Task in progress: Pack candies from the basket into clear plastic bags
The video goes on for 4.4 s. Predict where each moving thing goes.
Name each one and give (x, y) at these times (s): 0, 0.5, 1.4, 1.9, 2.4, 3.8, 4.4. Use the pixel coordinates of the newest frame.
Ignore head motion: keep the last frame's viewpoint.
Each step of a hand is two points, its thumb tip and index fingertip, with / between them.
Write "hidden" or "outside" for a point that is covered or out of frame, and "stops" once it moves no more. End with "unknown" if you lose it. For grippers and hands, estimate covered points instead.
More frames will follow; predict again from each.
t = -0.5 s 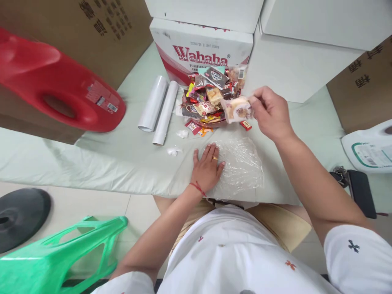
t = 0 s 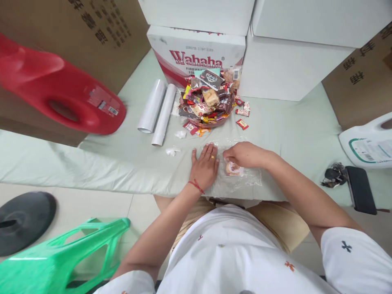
clear plastic film sheet: (236, 169) (236, 169) (237, 165) (236, 163) (236, 165) (221, 162) (235, 170)
left hand: (218, 159)/(218, 147) (210, 157)/(214, 148) (215, 148)/(217, 151) (216, 140)/(220, 139) (232, 169)/(238, 167) (203, 145)/(207, 148) (216, 176)/(235, 174)

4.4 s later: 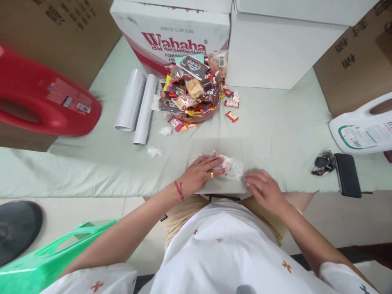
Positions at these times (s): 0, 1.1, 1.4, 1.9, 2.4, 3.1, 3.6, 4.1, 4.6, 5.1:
clear plastic film sheet: (225, 166) (210, 162) (209, 162) (214, 159) (218, 157) (232, 174) hidden hidden hidden hidden
pale wrapped snack packet: (222, 166) (215, 162) (215, 162) (217, 159) (218, 157) (232, 174) hidden hidden hidden hidden
crumpled clear plastic film: (155, 151) (155, 151) (155, 151) (155, 151) (155, 151) (155, 151) (155, 151) (155, 151) (159, 151) (228, 169)
left hand: (207, 173)/(226, 170) (198, 159)/(198, 152) (194, 164)/(190, 164) (229, 162)/(227, 166) (222, 173)/(228, 165) (231, 167)/(228, 166) (219, 175)/(216, 180) (182, 167)/(182, 166) (167, 153)/(164, 148) (220, 174)/(220, 175)
right hand: (248, 185)/(239, 179) (219, 176)/(211, 165) (221, 175)/(212, 164) (217, 186)/(213, 172) (268, 156)/(263, 164) (234, 176)/(230, 170) unknown

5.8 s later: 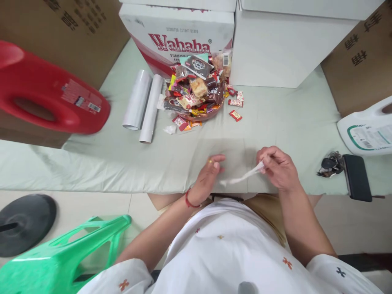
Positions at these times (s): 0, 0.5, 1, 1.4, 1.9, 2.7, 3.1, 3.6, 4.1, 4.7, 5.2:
crumpled clear plastic film: (246, 175) (255, 163) (246, 165) (250, 169) (250, 158) (241, 163) (247, 158) (244, 164) (241, 165) (240, 163) (249, 157)
left hand: (220, 164)/(228, 161) (241, 178)/(242, 189) (222, 183)/(229, 185) (220, 188)/(224, 192) (241, 171)/(237, 180) (243, 161)/(238, 165) (233, 156)/(230, 165) (244, 162)/(240, 168) (239, 160)/(236, 167) (238, 162)/(237, 168) (232, 159)/(230, 167)
right hand: (264, 158)/(262, 159) (266, 147)/(264, 146) (264, 149)/(268, 152) (259, 146)/(262, 148) (260, 140)/(261, 142) (241, 156)/(242, 163) (250, 152)/(250, 161) (248, 153)/(249, 162) (243, 160)/(244, 168) (241, 164)/(241, 171) (249, 158)/(249, 166)

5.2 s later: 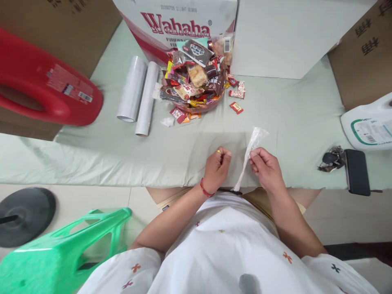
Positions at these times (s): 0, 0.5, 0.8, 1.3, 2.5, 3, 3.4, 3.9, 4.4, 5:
crumpled clear plastic film: (250, 151) (243, 155) (242, 157) (239, 154) (238, 159) (243, 162) (243, 161) (242, 159) (240, 160) (244, 156)
left hand: (232, 152)/(230, 161) (239, 155)/(238, 165) (235, 151)/(232, 161) (232, 152)/(232, 160) (240, 154)/(233, 163) (242, 157)/(234, 165) (249, 166)/(238, 176) (243, 163)/(233, 173) (240, 164)/(233, 173) (244, 165)/(236, 167)
right hand: (249, 152)/(250, 160) (245, 156)/(246, 164) (247, 154)/(249, 162) (239, 157)/(239, 165) (243, 159)/(245, 168) (245, 163)/(246, 170) (247, 163)/(248, 170) (247, 174)/(248, 178) (254, 173)/(254, 178) (257, 178)/(260, 184)

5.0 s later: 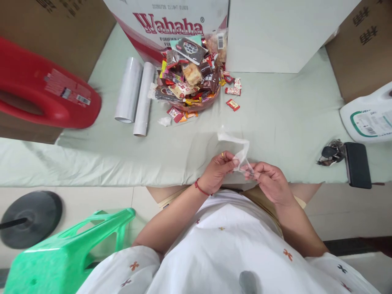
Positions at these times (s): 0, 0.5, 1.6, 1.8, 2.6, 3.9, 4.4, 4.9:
crumpled clear plastic film: (241, 152) (244, 156) (235, 166) (236, 161) (241, 158) (242, 162) (242, 167) (243, 166)
left hand: (240, 161)/(233, 163) (245, 169)/(235, 169) (230, 172)/(231, 174) (239, 164)/(241, 167) (234, 158)/(230, 162) (230, 153)/(225, 159) (240, 155)/(233, 163) (240, 161)/(233, 168)
right hand: (253, 173)/(257, 180) (253, 161)/(246, 163) (249, 162)/(247, 166) (246, 162)/(244, 167) (253, 158)/(243, 161) (256, 154)/(255, 159) stops

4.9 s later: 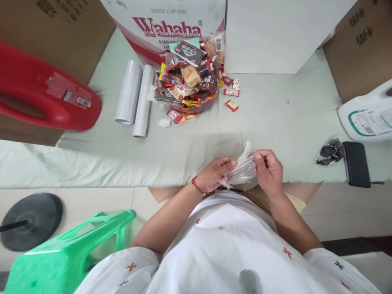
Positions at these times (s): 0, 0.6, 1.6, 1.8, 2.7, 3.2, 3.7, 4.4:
left hand: (239, 161)/(232, 168) (223, 153)/(221, 161) (233, 150)/(229, 162) (235, 154)/(233, 163) (232, 153)/(227, 164) (230, 154)/(225, 165) (250, 163)/(240, 155) (230, 145)/(231, 155)
right hand: (256, 155)/(254, 160) (255, 160)/(253, 162) (255, 160)/(253, 164) (253, 164)/(252, 168) (245, 152)/(246, 157) (250, 156)/(250, 161) (248, 159)/(247, 161) (250, 159)/(250, 164)

